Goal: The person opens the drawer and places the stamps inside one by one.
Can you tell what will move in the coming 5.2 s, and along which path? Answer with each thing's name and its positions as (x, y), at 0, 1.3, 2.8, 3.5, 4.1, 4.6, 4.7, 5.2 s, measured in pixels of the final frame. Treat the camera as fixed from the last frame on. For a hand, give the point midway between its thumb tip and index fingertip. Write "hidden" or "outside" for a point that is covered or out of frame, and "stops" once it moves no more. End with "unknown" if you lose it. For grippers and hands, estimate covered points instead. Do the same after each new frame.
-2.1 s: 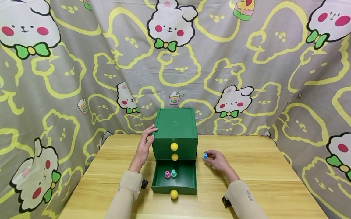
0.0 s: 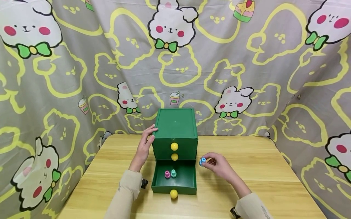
blue stamp: (202, 161) (182, 165) (171, 177) stops
right hand: (202, 164) (181, 168) (170, 180) stops

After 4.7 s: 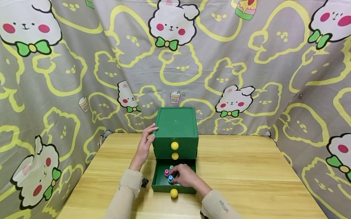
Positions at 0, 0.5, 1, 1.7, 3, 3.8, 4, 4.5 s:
right hand: (170, 181) (170, 181) (172, 180) (176, 188) (174, 199) (173, 193) (172, 191) (172, 188)

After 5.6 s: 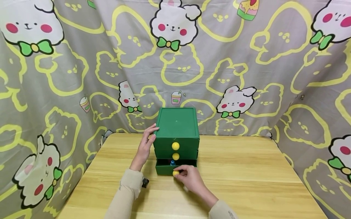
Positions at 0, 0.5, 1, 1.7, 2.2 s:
right hand: (174, 175) (175, 172) (175, 169) stops

